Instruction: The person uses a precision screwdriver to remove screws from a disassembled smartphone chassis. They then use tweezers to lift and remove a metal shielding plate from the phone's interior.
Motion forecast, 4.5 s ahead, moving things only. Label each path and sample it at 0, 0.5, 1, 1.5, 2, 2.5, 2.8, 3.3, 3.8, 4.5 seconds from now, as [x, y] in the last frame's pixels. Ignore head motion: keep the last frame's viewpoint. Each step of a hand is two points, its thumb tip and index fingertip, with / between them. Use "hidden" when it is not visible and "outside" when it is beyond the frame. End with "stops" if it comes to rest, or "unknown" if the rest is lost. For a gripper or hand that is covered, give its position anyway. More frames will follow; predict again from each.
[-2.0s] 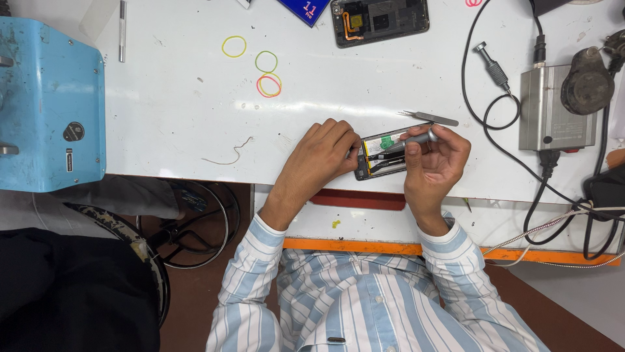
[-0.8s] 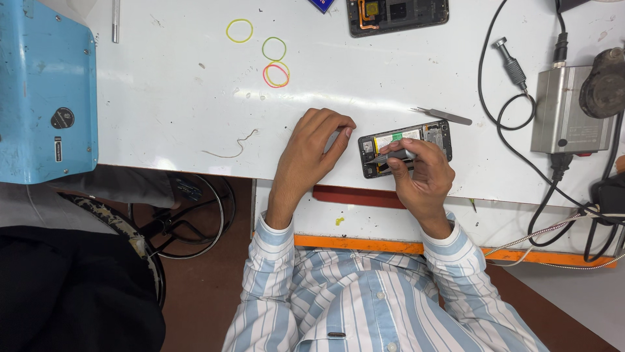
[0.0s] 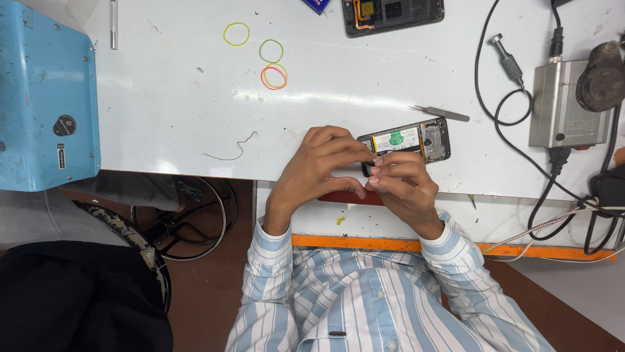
gray precision screwdriver: [377, 167] [373, 166] [376, 158] [381, 154] [380, 157] [378, 156] [378, 154] [375, 156] [382, 151] [403, 143]
left hand: [364, 196]/[371, 160] [372, 181]/[373, 157] [369, 165]/[373, 144] [368, 153]/[376, 137] [364, 157]/[373, 151] [361, 155]/[366, 149] [359, 152]/[365, 149] [355, 156]/[369, 155] [354, 145]/[353, 138] [349, 156]/[356, 145]
right hand: [361, 184]/[371, 179] [361, 183]/[372, 174] [363, 168]/[378, 154] [379, 151]/[384, 143] [374, 159]/[379, 151] [384, 154]/[377, 151] [387, 153]/[378, 145] [369, 159]/[374, 152] [371, 158]/[387, 140] [395, 151]/[425, 132]

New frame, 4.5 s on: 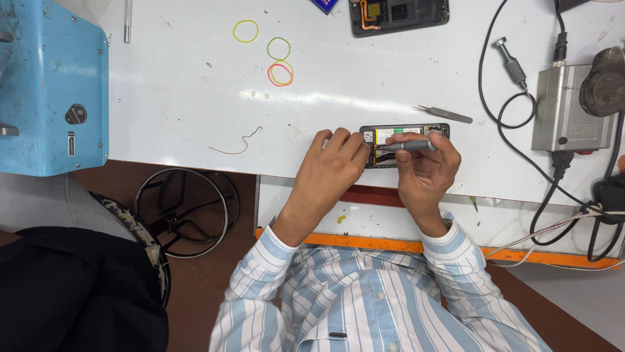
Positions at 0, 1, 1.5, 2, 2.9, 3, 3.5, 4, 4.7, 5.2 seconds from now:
gray precision screwdriver: [406, 146] [408, 141] [401, 140] [401, 142] [383, 138] [377, 138] [377, 135] [379, 135] [377, 135] [373, 136]
left hand: [352, 157]/[359, 147] [355, 143]/[355, 135] [356, 140]/[356, 125] [357, 137]/[362, 126] [361, 143]/[366, 127] [362, 143]/[365, 128] [370, 140]/[381, 125] [373, 142]/[380, 128] [371, 140]/[380, 124] [371, 147]/[360, 124]
right hand: [398, 153]/[428, 134] [398, 147]/[431, 129] [390, 145]/[420, 128] [393, 148]/[417, 133] [370, 144]/[385, 133] [372, 142]/[379, 133] [377, 133]/[378, 121] [386, 136]/[382, 129] [381, 139]/[382, 127] [375, 145]/[380, 129]

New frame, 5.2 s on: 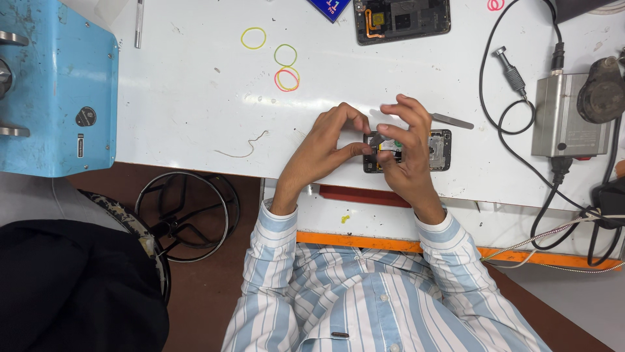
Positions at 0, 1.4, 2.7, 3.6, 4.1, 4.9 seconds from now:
opened smartphone chassis with battery: [407, 151] [396, 153] [394, 152] [396, 151] [399, 151] [402, 150]
gray precision screwdriver: [375, 141] [403, 129] [408, 126] [411, 125] [393, 126] [383, 129]
left hand: [373, 152]/[362, 129] [354, 147]/[354, 146] [350, 147]/[349, 147] [348, 149]/[352, 135] [357, 150]/[359, 135] [367, 158]/[365, 128]
right hand: [376, 150]/[382, 134] [394, 135]/[421, 118] [403, 129]/[432, 112] [405, 128]/[433, 112] [389, 130]/[410, 113] [377, 133]/[387, 119]

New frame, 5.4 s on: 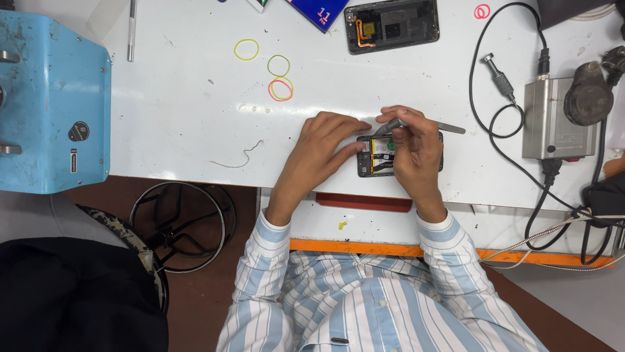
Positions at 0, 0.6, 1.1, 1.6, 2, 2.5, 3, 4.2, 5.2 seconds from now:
gray precision screwdriver: [387, 128] [359, 145] [354, 144] [359, 149] [363, 145] [363, 142] [381, 143] [378, 126] [368, 122]
left hand: [363, 150]/[366, 129] [363, 157]/[370, 143] [366, 158]/[368, 144] [364, 155]/[370, 143] [368, 154]/[370, 140] [361, 144]/[371, 135] [354, 152]/[346, 131] [381, 179]/[364, 130] [375, 175]/[358, 126]
right hand: [390, 126]/[397, 110] [359, 163]/[375, 143] [358, 157]/[366, 150] [372, 146]/[366, 142] [363, 151]/[368, 141] [376, 142]/[368, 139] [380, 145]/[389, 136] [377, 128]/[395, 119] [370, 138]/[355, 116]

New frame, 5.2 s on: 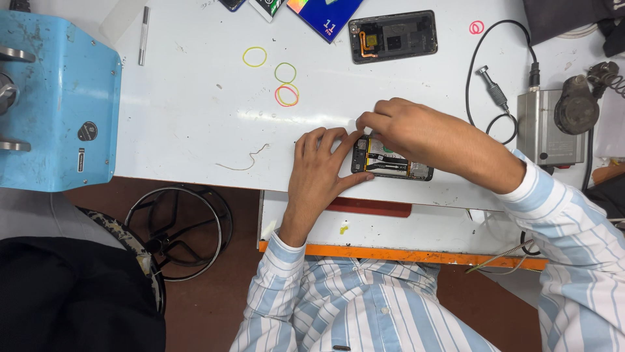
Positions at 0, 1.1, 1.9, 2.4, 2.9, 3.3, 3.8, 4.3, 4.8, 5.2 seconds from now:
opened smartphone chassis with battery: [394, 158] [392, 160] [390, 159] [388, 159] [383, 160] stops
gray precision screwdriver: [368, 130] [375, 129] [383, 127] [407, 124] [446, 119] [457, 118] [449, 115] [425, 122] [428, 122] [433, 126]
metal tweezers: [439, 126] [439, 126] [439, 126] [439, 126] [439, 126] [439, 126] [439, 126] [433, 112] [431, 106] [445, 119]
left hand: [373, 182]/[357, 134] [372, 184]/[358, 136] [370, 183]/[354, 135] [366, 178]/[351, 133] [350, 140]/[344, 140] [331, 141]/[331, 141] [335, 161]/[339, 151] [339, 164]/[336, 145] [343, 155]/[342, 148] [337, 148]/[331, 137]
right hand: [369, 145]/[356, 124] [375, 156]/[376, 121] [371, 140]/[368, 124] [382, 127]/[384, 121] [420, 118]/[428, 116] [420, 119]/[428, 116] [412, 123]/[421, 115] [395, 136]/[395, 122] [405, 128]/[406, 120] [373, 180]/[387, 146]

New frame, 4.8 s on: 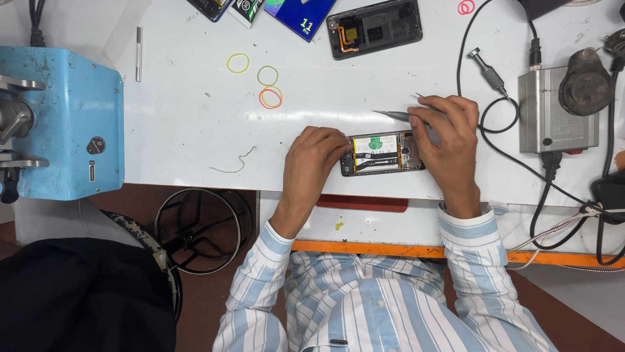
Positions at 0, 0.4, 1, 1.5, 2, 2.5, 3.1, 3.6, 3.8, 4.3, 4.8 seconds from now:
opened smartphone chassis with battery: [383, 154] [383, 154] [376, 172] stops
black phone back cover with orange flex cable: [374, 28] [374, 28] [374, 28] [374, 28] [374, 28] [374, 28] [373, 29] [362, 71] [363, 88] stops
metal tweezers: [423, 97] [441, 108] stops
left hand: [347, 150]/[346, 143] [341, 144]/[334, 133] [362, 149]/[352, 139] [356, 137]/[346, 147] [350, 134]/[341, 139] [352, 124]/[347, 121] [360, 120]/[360, 118] [361, 115]/[362, 107] [367, 90]/[360, 79] [358, 90]/[362, 82] [354, 96]/[364, 85]
right hand: [411, 118]/[413, 110] [381, 174]/[394, 139] [366, 199]/[392, 163] [365, 197]/[391, 161] [364, 195]/[389, 160] [402, 92]/[403, 78] [385, 55]/[385, 38] [381, 93]/[380, 81] [379, 106]/[377, 96] [419, 172]/[419, 163] [422, 184]/[424, 178]

